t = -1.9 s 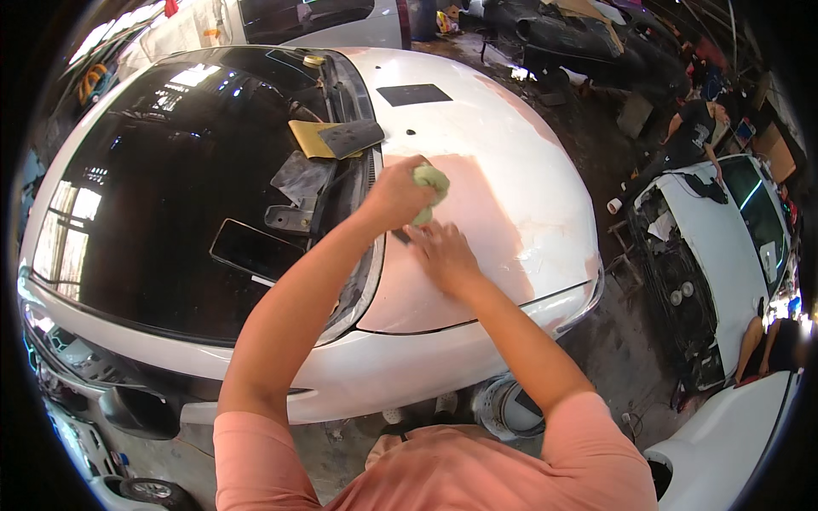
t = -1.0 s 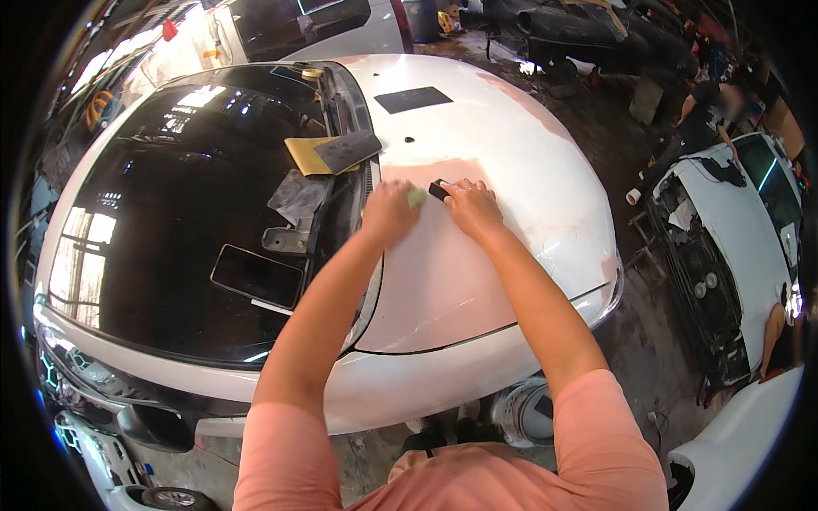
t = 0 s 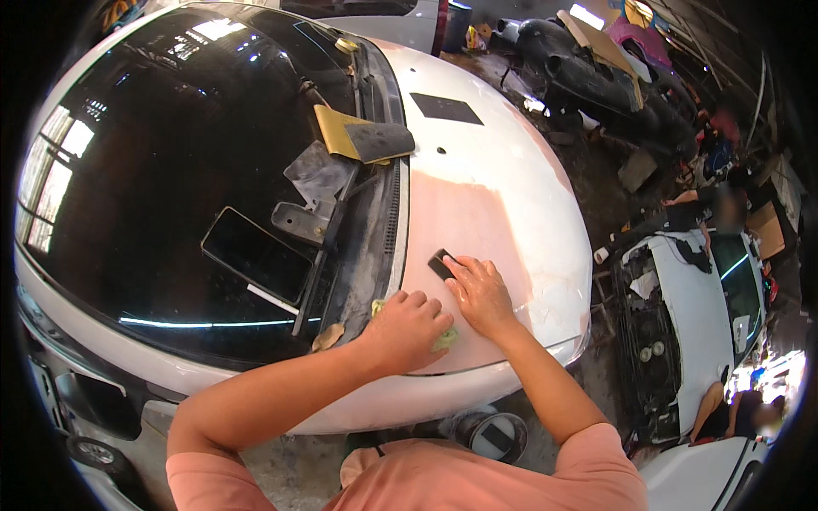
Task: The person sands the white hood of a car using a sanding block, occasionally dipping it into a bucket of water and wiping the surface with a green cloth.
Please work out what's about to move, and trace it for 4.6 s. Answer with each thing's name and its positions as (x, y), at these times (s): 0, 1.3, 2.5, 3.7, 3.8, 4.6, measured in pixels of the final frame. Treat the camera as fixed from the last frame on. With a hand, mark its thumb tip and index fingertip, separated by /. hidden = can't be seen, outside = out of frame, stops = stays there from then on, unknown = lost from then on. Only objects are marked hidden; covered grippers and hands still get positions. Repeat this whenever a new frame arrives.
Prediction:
green cloth: (435, 336) (443, 337) (467, 281) (449, 276) (449, 275) (430, 237)
black sanding block: (444, 266) (433, 209) hidden (402, 343) (409, 333) (410, 325)
left hand: (439, 350)/(439, 324) (439, 354)/(444, 328) (474, 287)/(468, 269) (456, 280)/(446, 260) (456, 280)/(446, 261) (442, 236)/(437, 220)
right hand: (449, 272)/(447, 254) (442, 217)/(435, 199) (437, 308)/(429, 299) (410, 348)/(412, 333) (413, 346)/(415, 330) (421, 328)/(417, 309)

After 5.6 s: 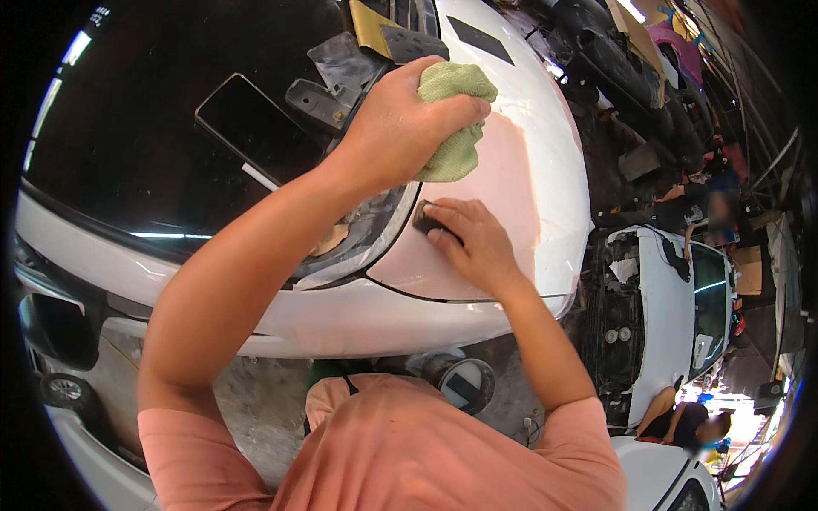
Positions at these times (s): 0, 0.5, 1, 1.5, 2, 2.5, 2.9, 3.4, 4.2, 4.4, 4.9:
green cloth: (452, 118) (474, 112) (479, 108) (475, 92) (484, 90) (508, 104) (525, 115) (513, 111) (489, 99) (479, 100) (480, 222)
black sanding block: (428, 220) (441, 181) (451, 152) (460, 125) (446, 112) (436, 120) (459, 93) (455, 94) (554, 375) (542, 388) (521, 398)
left hand: (484, 111)/(471, 95) (494, 103)/(481, 89) (492, 97)/(478, 82) (474, 76)/(463, 70) (456, 83)/(449, 77) (455, 98)/(448, 93) (466, 101)/(458, 94) (459, 94)/(452, 89) (467, 100)/(465, 77) (447, 103)/(452, 83) (426, 203)/(446, 183)
right hand: (440, 221)/(435, 200) (460, 147)/(459, 132) (456, 132)/(456, 119) (453, 137)/(452, 120) (452, 128)/(450, 112) (443, 134)/(442, 120) (456, 106)/(457, 95) (458, 104)/(458, 93) (548, 389)/(557, 376) (538, 401)/(545, 389) (516, 408)/(526, 395)

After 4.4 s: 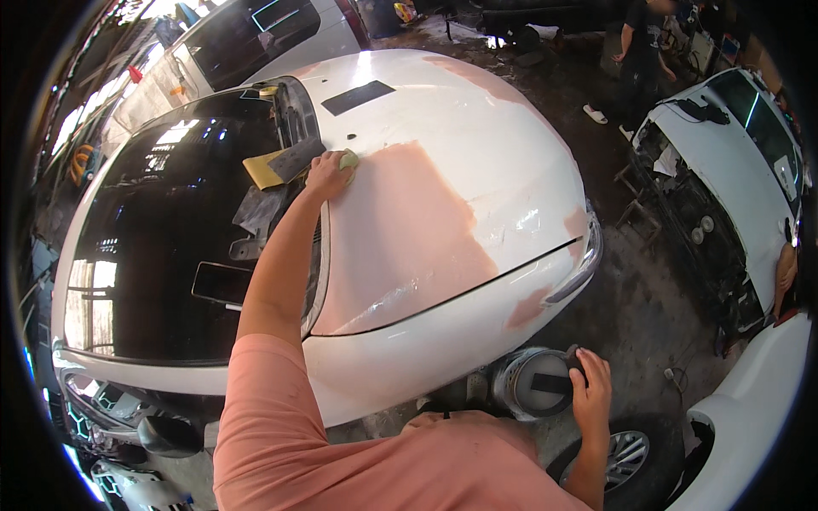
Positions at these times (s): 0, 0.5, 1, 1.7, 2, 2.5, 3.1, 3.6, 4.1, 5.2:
green cloth: (346, 160) (355, 241) (360, 305) (538, 395) (493, 392) (493, 396) (554, 373) (407, 185) (394, 205) (394, 205)
black sanding block: (574, 354) (544, 376) (555, 437) (613, 456) (617, 450) (634, 445) (650, 432) (657, 409) (667, 379) (659, 240)
left hand: (351, 171)/(346, 154) (352, 260)/(358, 236) (362, 330)/(370, 310) (533, 401)/(544, 390) (525, 404)/(517, 391) (518, 405)/(523, 394) (549, 379)/(552, 359) (428, 212)/(395, 179) (599, 366)/(609, 341) (641, 216)/(632, 194)
right hand: (575, 370)/(580, 353) (544, 389)/(549, 371) (552, 441)/(561, 429) (612, 460)/(618, 451) (615, 452)/(618, 446) (634, 446)/(636, 440) (648, 431)/(654, 424) (654, 411)/(659, 403) (667, 380)/(667, 375) (687, 322)/(691, 323)

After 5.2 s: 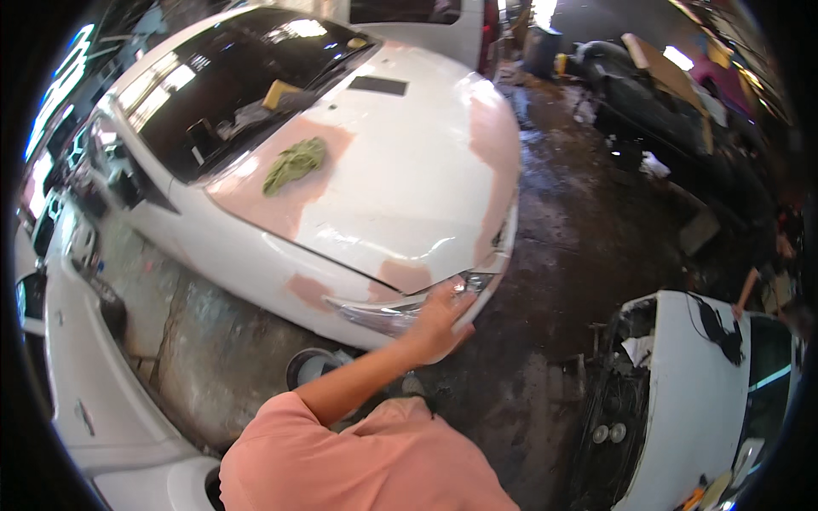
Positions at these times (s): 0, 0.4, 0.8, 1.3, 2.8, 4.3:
green cloth: (295, 164) (295, 164) (301, 160) (295, 112) (247, 186) (234, 151)
black sanding block: (517, 384) (553, 329) (404, 182) (306, 144) (311, 160) (257, 184)
left hand: (463, 324)/(468, 295) (310, 176)/(268, 166) (324, 164)/(300, 152) (297, 121)/(293, 107) (265, 194)/(242, 177) (231, 138)/(228, 138)
right hand: (502, 486)/(506, 491) (549, 331)/(554, 324) (407, 189)/(403, 177) (314, 151)/(311, 144) (315, 156)/(308, 149) (267, 186)/(259, 178)

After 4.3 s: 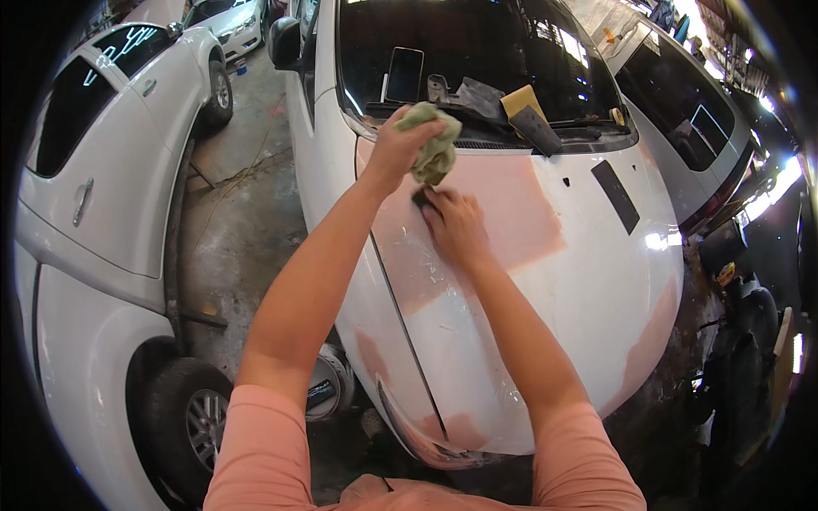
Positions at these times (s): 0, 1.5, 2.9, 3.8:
green cloth: (431, 143) (339, 171) stops
black sanding block: (423, 199) (397, 187) (408, 200) (422, 235)
left hand: (439, 123)/(436, 116) (355, 181)/(326, 160) (357, 173)/(326, 156) (353, 179)/(323, 160)
right hand: (431, 213)/(431, 194) (406, 197)/(403, 178) (412, 208)/(412, 188) (424, 238)/(422, 219)

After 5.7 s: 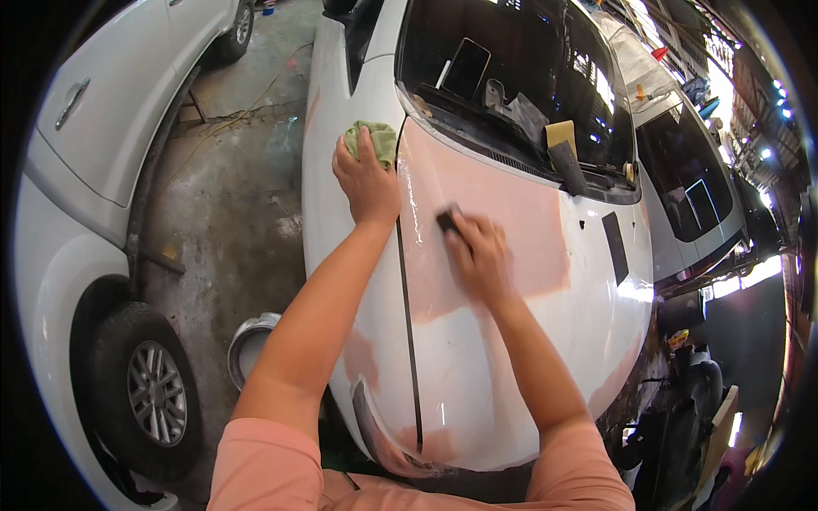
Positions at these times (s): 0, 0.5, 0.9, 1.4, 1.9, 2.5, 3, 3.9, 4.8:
green cloth: (373, 144) (390, 144) (390, 144) (389, 144) (391, 143) (375, 145) (370, 145) (348, 470) (277, 372)
black sanding block: (449, 222) (445, 160) (455, 204) (445, 164) (435, 157) (439, 185) (449, 206) (488, 262) (488, 262)
right hand: (450, 235)/(454, 213) (447, 182)/(453, 165) (458, 220)/(461, 197) (447, 185)/(450, 167) (440, 180)/(441, 162) (449, 203)/(452, 183) (454, 217)/(459, 196) (370, 502)/(392, 474) (271, 366)/(283, 353)

